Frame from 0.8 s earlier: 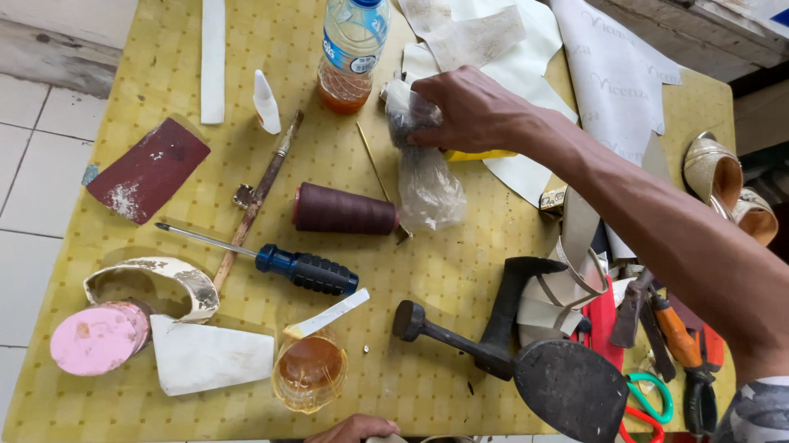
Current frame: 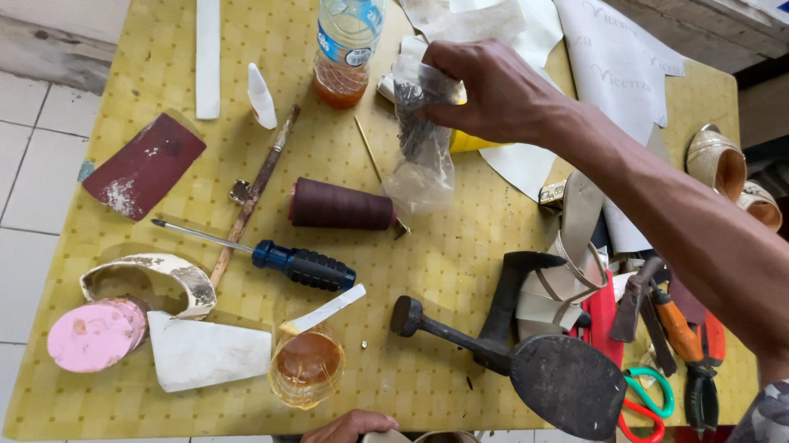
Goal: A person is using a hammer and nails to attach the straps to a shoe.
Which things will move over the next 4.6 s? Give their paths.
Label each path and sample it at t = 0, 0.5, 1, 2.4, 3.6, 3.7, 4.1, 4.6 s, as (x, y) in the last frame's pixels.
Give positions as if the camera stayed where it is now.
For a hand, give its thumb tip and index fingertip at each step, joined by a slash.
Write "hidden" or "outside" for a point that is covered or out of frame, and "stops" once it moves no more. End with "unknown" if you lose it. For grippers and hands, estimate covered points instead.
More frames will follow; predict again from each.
clear plastic bag of nails: (422, 138) (431, 150) (422, 154) (406, 135) stops
beige strapped shoe: (404, 437) (406, 438) (402, 438) (405, 439) outside stops
left hand: (386, 439)/(395, 434) (385, 436)/(393, 431) outside/(393, 433) (388, 438)/(396, 432) outside/(397, 436) outside/(398, 435) outside/(398, 435) outside/(397, 436)
right hand: (422, 126)/(450, 101) (433, 136)/(453, 113) (416, 139)/(433, 115) (430, 181)/(443, 178) (445, 241)/(447, 238) (444, 243)/(445, 238) (449, 238)/(443, 234) (446, 233)/(441, 229)

